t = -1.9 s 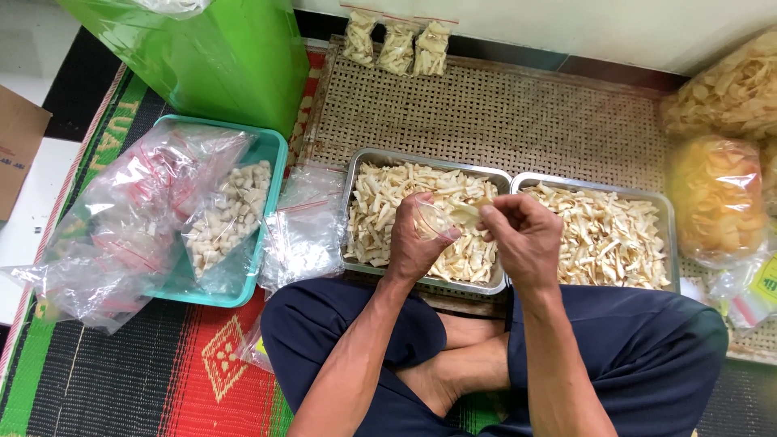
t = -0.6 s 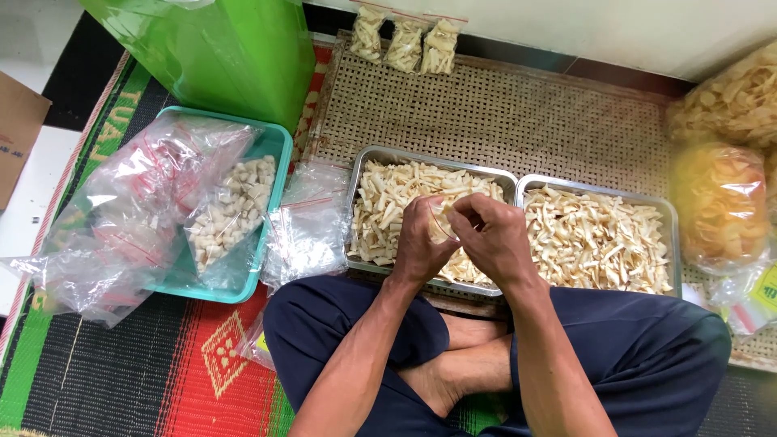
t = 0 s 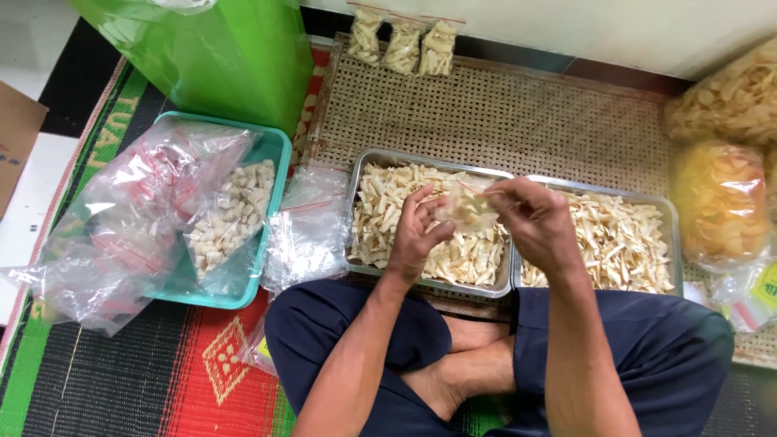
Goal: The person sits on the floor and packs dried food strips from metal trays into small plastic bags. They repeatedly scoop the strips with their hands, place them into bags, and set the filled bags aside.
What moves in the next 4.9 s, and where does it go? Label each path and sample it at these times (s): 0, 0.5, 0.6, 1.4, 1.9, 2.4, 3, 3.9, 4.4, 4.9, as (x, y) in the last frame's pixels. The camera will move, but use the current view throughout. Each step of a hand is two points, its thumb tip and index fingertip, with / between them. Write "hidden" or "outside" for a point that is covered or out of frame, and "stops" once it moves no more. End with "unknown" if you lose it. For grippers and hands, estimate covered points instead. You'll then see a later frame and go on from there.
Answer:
small clear zip bag with red seal: (467, 208) (479, 216) (481, 216) (480, 220) (480, 219) (472, 221) (477, 237) (480, 239) (454, 243) (500, 236)
left hand: (455, 223)/(432, 187) (452, 220)/(445, 224) (452, 218)/(445, 225) (473, 241)/(455, 228) (474, 241)/(457, 214) (474, 244)/(461, 220) (474, 254)/(462, 231) (458, 233)/(458, 236) (415, 230)/(425, 223) (477, 260)/(443, 218)
right hand: (492, 199)/(490, 196) (515, 201)/(510, 212) (515, 202)/(512, 212) (495, 226)/(497, 225) (495, 224)/(498, 204) (492, 233)/(482, 214) (503, 255)/(505, 253) (501, 256)/(496, 246) (496, 246)/(466, 220) (501, 242)/(503, 244)

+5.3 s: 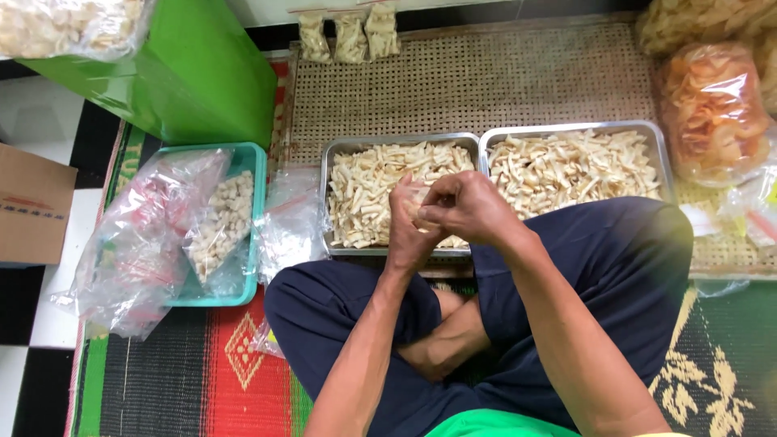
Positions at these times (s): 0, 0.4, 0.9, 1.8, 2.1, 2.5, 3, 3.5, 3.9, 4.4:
small clear zip bag with red seal: (420, 206) (403, 188) (378, 193) (401, 198) (402, 198) (398, 199) (404, 196) (406, 197) (412, 201) (381, 196)
pinch of pale dried strips: hidden hidden (423, 208) (446, 179) (413, 179) (391, 191) hidden hidden hidden hidden
left hand: (451, 225)/(401, 176) (439, 194)/(403, 162) (406, 188)/(372, 176) (426, 203)/(390, 180) (426, 204)/(393, 181) (417, 209)/(393, 181) (428, 205)/(397, 179) (412, 202)/(410, 175) (436, 222)/(423, 189) (419, 197)/(369, 171)
right hand: (424, 216)/(425, 214) (407, 193)/(411, 195) (429, 228)/(423, 200) (443, 173)/(445, 169) (420, 169)/(412, 174) (399, 188)/(394, 195) (419, 186)/(415, 178) (402, 198)/(408, 173) (411, 195)/(422, 191) (383, 195)/(392, 196)

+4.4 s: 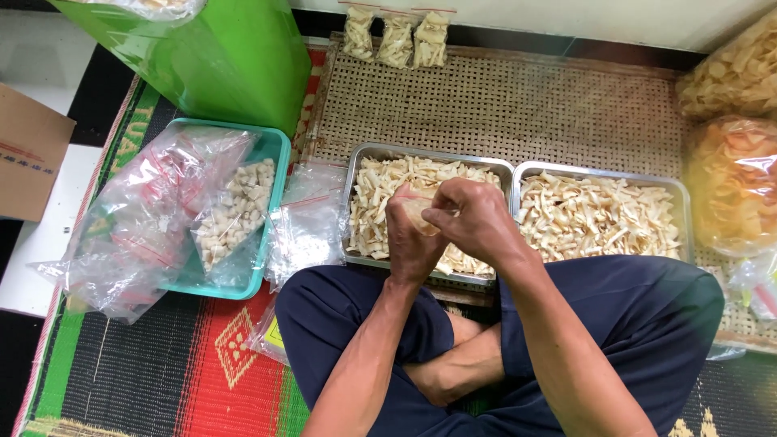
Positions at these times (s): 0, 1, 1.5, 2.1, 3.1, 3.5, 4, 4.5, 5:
small clear zip bag with red seal: (421, 212) (410, 210) (423, 210) (425, 210) (447, 196) (443, 194) (426, 205) (420, 207) (423, 211)
pinch of pale dried strips: hidden hidden (483, 222) (430, 202) hidden hidden hidden hidden hidden
left hand: (456, 219)/(410, 184) (445, 209)/(394, 182) (450, 217)/(413, 186) (448, 215)/(416, 185) (458, 222)/(438, 192) (459, 216)/(443, 201) (459, 219)/(407, 179) (448, 215)/(398, 175) (451, 213)/(409, 183)
right hand: (427, 213)/(437, 216) (435, 261)/(441, 251) (485, 216)/(494, 212) (431, 199)/(441, 191) (461, 204)/(461, 201) (452, 200)/(452, 189) (435, 207)/(434, 207) (445, 267)/(449, 255) (456, 259)/(457, 260)

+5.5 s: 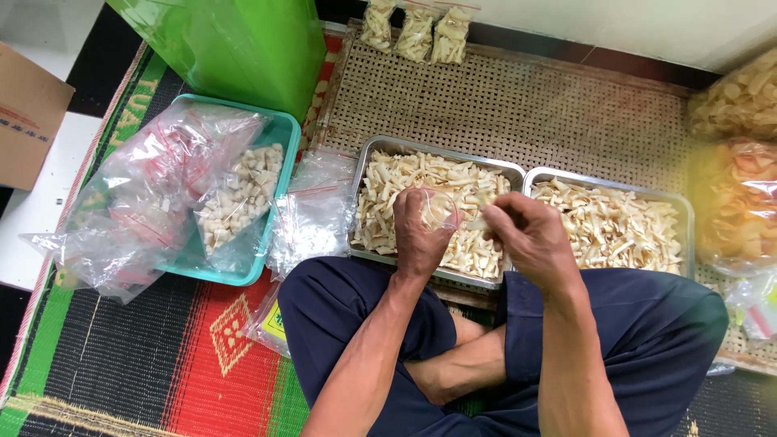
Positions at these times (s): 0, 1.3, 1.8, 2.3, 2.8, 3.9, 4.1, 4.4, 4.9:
small clear zip bag with red seal: (439, 211) (437, 208) (441, 206) (435, 199) (435, 202) (449, 211) (443, 211) (450, 211) (467, 207)
left hand: (463, 216)/(433, 196) (452, 222)/(427, 194) (471, 217)/(449, 194) (452, 206)/(436, 195) (448, 207)/(433, 195) (465, 218)/(455, 205) (466, 218)/(452, 206) (476, 230)/(461, 209) (476, 232)/(459, 219)
right hand: (480, 211)/(481, 219) (443, 230)/(449, 217) (464, 200)/(459, 201) (460, 272)/(454, 274) (444, 284)/(441, 285) (468, 198)/(469, 201) (450, 215)/(456, 200) (474, 196)/(470, 198) (493, 197)/(499, 201)

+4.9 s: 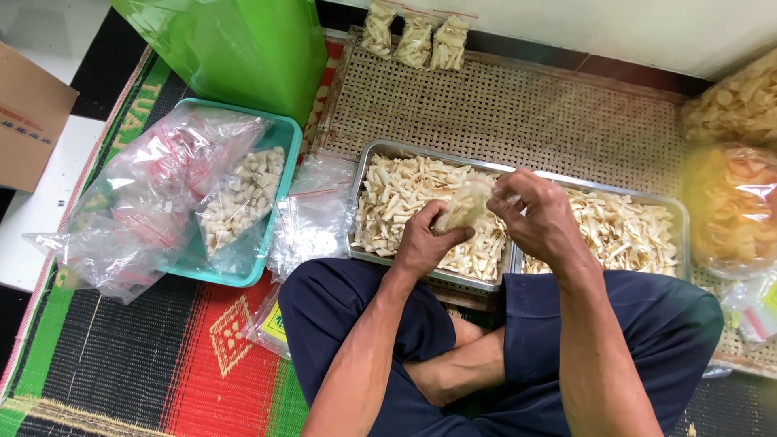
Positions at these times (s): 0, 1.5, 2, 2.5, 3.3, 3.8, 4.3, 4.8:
small clear zip bag with red seal: (465, 209) (432, 214) (434, 215) (437, 215) (434, 216) (447, 203) (471, 211) (445, 209)
pinch of pale dried strips: hidden hidden (480, 231) (449, 208) hidden hidden hidden hidden
left hand: (474, 234)/(457, 221) (463, 220)/(429, 197) (460, 217)/(432, 196) (458, 221)/(434, 202) (456, 221)/(436, 200) (474, 230)/(429, 180) (480, 231)/(467, 218) (481, 229)/(436, 182)
right hand: (491, 199)/(496, 203) (439, 254)/(448, 245) (477, 226)/(493, 224) (452, 203)/(468, 201) (440, 208)/(439, 210) (467, 206)/(467, 202) (486, 212)/(479, 206) (446, 224)/(450, 225)

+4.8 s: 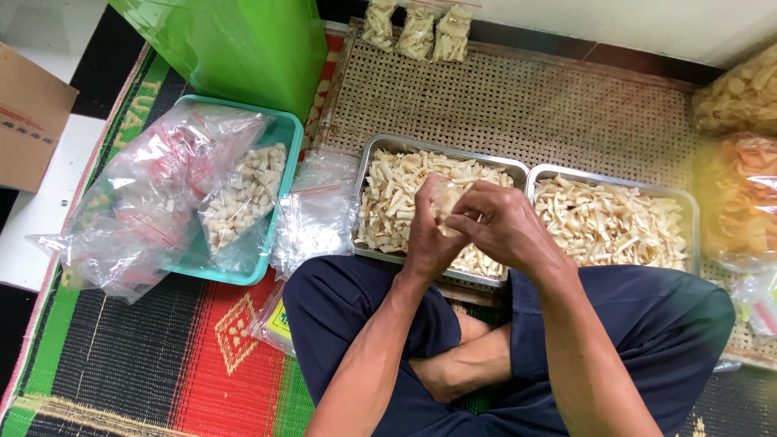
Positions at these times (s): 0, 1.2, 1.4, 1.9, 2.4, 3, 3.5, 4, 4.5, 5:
small clear zip bag with red seal: (449, 205) (423, 206) (421, 207) (426, 208) (439, 211) (432, 210) (436, 206) (472, 208) (475, 215) (465, 219)
pinch of pale dried strips: hidden hidden hidden (468, 244) (480, 208) (434, 203) hidden hidden hidden hidden
left hand: (486, 225)/(439, 178) (458, 207)/(419, 184) (455, 207)/(417, 185) (459, 211)/(422, 181) (469, 222)/(435, 183) (460, 218)/(434, 185) (461, 222)/(431, 186) (488, 238)/(471, 211) (484, 239)/(475, 208) (486, 254)/(475, 210)
right hand: (450, 221)/(455, 222) (441, 248)/(443, 236) (450, 250)/(448, 245) (466, 242)/(471, 236) (483, 202)/(498, 191) (440, 202)/(440, 190) (441, 214)/(441, 212) (488, 190)/(485, 191) (478, 216)/(478, 202) (484, 213)/(477, 210)

